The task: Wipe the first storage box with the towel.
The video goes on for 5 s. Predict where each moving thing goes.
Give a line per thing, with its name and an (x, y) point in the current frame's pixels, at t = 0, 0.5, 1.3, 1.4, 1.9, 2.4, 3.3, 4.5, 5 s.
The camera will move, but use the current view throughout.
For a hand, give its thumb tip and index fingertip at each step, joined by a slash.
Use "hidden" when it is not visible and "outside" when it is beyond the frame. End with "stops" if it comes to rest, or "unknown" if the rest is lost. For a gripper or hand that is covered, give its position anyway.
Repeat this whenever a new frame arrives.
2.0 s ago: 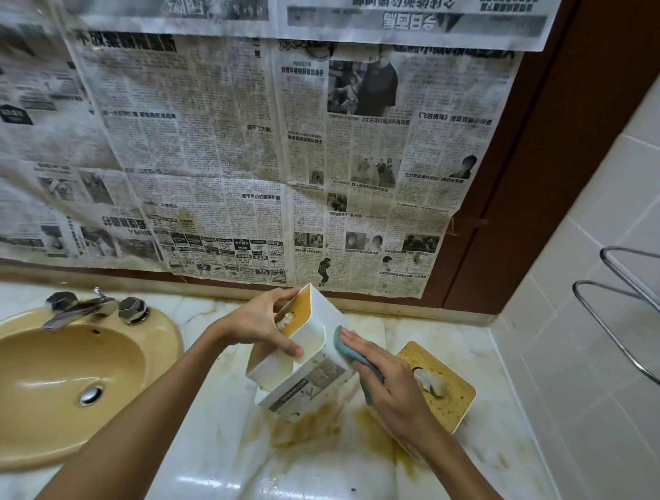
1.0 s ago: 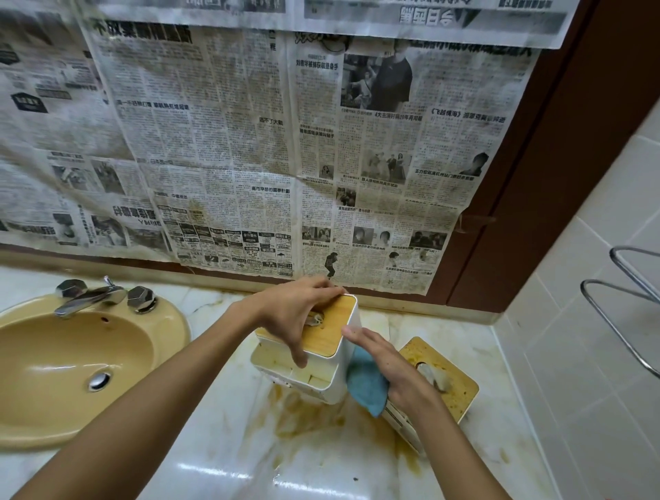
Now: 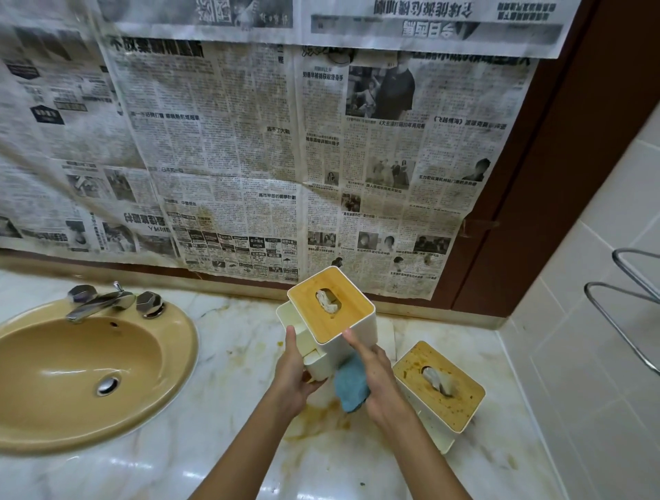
white tissue storage box with wooden lid: (328, 322) (324, 325) (317, 326) (316, 325) (321, 327) (324, 331) (319, 335) (318, 335) (341, 319)
blue towel: (351, 383) (341, 336) (351, 303) (335, 321) (333, 313) (358, 284) (358, 322) (382, 375) (372, 376)
left hand: (294, 327)/(320, 340) (293, 321)/(295, 335) (298, 345)/(311, 352) (293, 343)/(307, 352) (298, 348)/(311, 353) (292, 351)/(303, 353) (293, 354)/(303, 353) (303, 285)/(295, 318) (307, 311)/(314, 342)
right hand: (341, 334)/(350, 339) (341, 338)/(330, 325) (346, 305)/(342, 282) (333, 325)/(325, 299) (332, 317)/(325, 287) (359, 287)/(355, 265) (374, 333)/(365, 309) (368, 319)/(356, 348) (369, 317)/(363, 337)

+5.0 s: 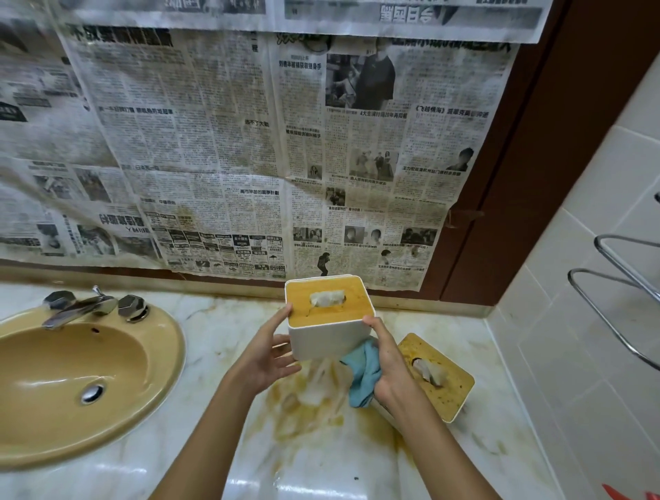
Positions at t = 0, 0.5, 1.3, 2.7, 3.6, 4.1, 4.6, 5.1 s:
white tissue storage box with wooden lid: (329, 315) (308, 311) (312, 309) (314, 306) (301, 327) (306, 319) (304, 325) (305, 329)
blue towel: (362, 371) (393, 308) (334, 275) (327, 272) (369, 360) (357, 365) (365, 379) (359, 294)
left hand: (294, 308)/(303, 339) (269, 310)/(289, 343) (281, 311)/(304, 333) (280, 304)/(305, 335) (255, 314)/(275, 325) (242, 298)/(269, 315) (273, 317)/(292, 320) (276, 314)/(296, 318)
right hand: (356, 313)/(352, 333) (396, 300)/(398, 290) (346, 285)/(333, 261) (333, 306)/(320, 272) (362, 304)/(341, 325) (347, 314)/(341, 326) (350, 340)/(348, 341) (360, 291)/(368, 266)

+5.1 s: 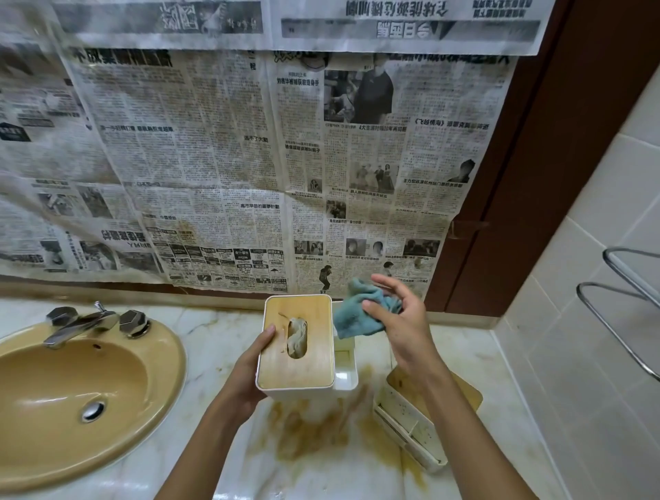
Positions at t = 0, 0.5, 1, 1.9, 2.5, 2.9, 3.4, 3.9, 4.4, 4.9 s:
white tissue storage box with wooden lid: (306, 345) (318, 348) (332, 369) (331, 374) (326, 389) (321, 384) (303, 361) (301, 352) (315, 361) (298, 358)
blue towel: (361, 310) (362, 314) (367, 328) (375, 353) (373, 369) (362, 352) (388, 361) (373, 414) (363, 424) (363, 366)
left hand: (277, 331)/(297, 334) (293, 328)/(305, 335) (317, 354)/(318, 342) (309, 355)/(317, 361) (307, 360)/(311, 377) (302, 353)/(308, 370) (276, 335)/(291, 346) (269, 327)/(297, 339) (318, 350)/(289, 354) (271, 343)/(294, 365)
right hand: (361, 307)/(369, 281) (367, 328)/(368, 294) (374, 333)/(374, 325) (364, 356)/(368, 366) (373, 358)/(375, 360) (355, 344)/(351, 337) (418, 332)/(400, 322) (345, 359)/(338, 372) (335, 366)/(342, 378) (362, 348)/(367, 331)

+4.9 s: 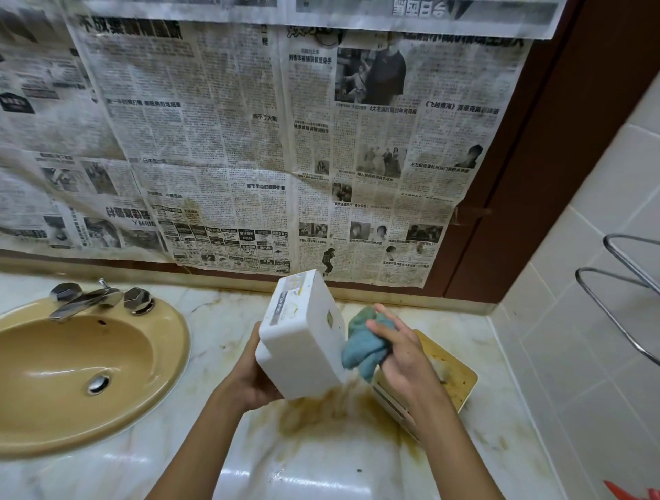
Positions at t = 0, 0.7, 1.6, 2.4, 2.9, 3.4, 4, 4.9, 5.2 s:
white tissue storage box with wooden lid: (302, 335) (308, 331) (297, 323) (315, 324) (320, 325) (318, 327) (313, 337) (313, 312) (304, 319)
blue towel: (366, 343) (335, 312) (356, 301) (328, 303) (351, 304) (343, 307) (374, 304) (351, 351) (349, 374)
left hand: (277, 320)/(299, 341) (292, 317)/(316, 335) (292, 342)/(294, 346) (303, 308)/(305, 331) (312, 313)/(301, 334) (310, 326)/(304, 312) (291, 354)/(287, 291) (291, 302)/(295, 319) (287, 301)/(288, 338)
right hand: (366, 326)/(370, 311) (343, 308)/(335, 289) (352, 319)/(346, 298) (334, 321)/(318, 316) (354, 289)/(349, 268) (351, 293)/(341, 273) (383, 285)/(378, 271) (353, 313)/(347, 299) (351, 345)/(344, 332)

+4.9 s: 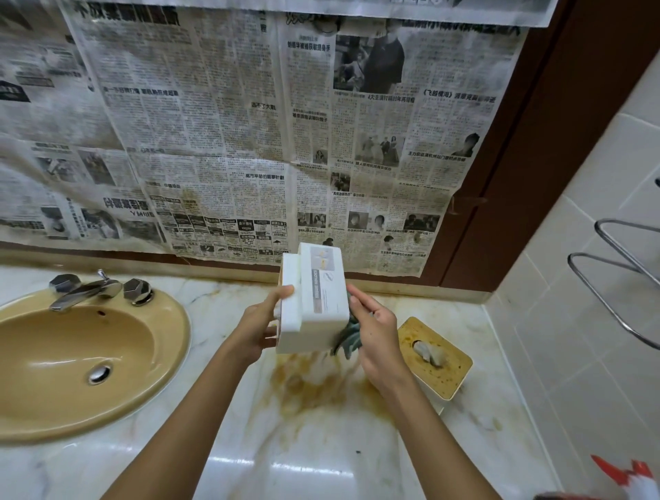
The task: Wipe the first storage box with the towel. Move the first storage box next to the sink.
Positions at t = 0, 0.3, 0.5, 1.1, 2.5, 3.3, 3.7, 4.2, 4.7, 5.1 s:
white tissue storage box with wooden lid: (312, 299) (304, 305) (306, 309) (318, 364) (311, 341) (230, 298) stops
blue towel: (350, 337) (348, 359) (367, 400) (379, 462) stops
left hand: (292, 289)/(294, 306) (287, 289)/(288, 326) (294, 296)/(280, 321) (321, 390)/(315, 313) (270, 345)/(269, 336) (199, 288)/(202, 295) (198, 280)/(205, 288) (186, 301)/(193, 299) (311, 349)/(317, 348) (376, 333)/(377, 341)
right hand: (352, 299)/(346, 286) (350, 330)/(343, 318) (360, 372)/(349, 364) (372, 359)/(372, 363) (349, 342)/(345, 346) (254, 294)/(250, 301) (255, 297)/(250, 300) (270, 326)/(268, 320) (359, 373)/(348, 364) (471, 384)/(470, 377)

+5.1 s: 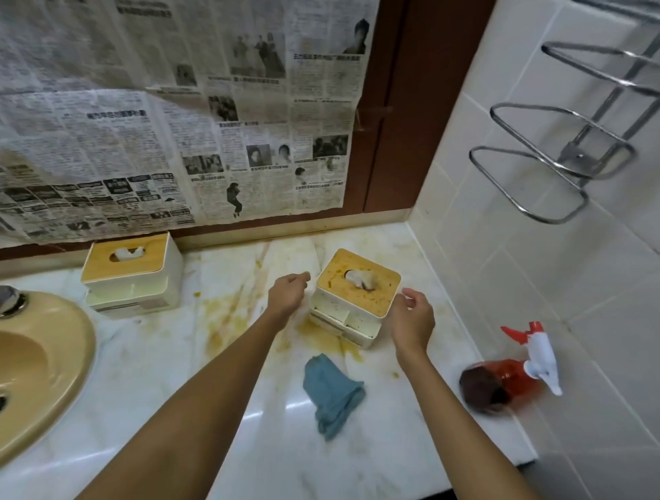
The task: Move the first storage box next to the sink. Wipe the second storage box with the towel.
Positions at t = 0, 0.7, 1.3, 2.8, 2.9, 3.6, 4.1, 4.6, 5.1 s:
stained white storage box with wooden lid: (355, 297) (311, 299) (285, 312) stops
blue towel: (331, 394) (331, 394) (331, 394) (302, 271) (307, 278) (300, 273) (307, 295) (294, 311) (307, 305)
left hand: (307, 274)/(310, 281) (272, 287)/(282, 303) (228, 310)/(229, 311) (266, 340)/(239, 283) stops
right hand: (401, 297)/(400, 291) (352, 266)/(338, 286) (323, 289)/(331, 282) (328, 277)/(300, 269) (330, 285)/(303, 275) (321, 276)/(292, 266) (336, 308)/(300, 290) (308, 337)/(287, 307) (325, 328)/(304, 297)

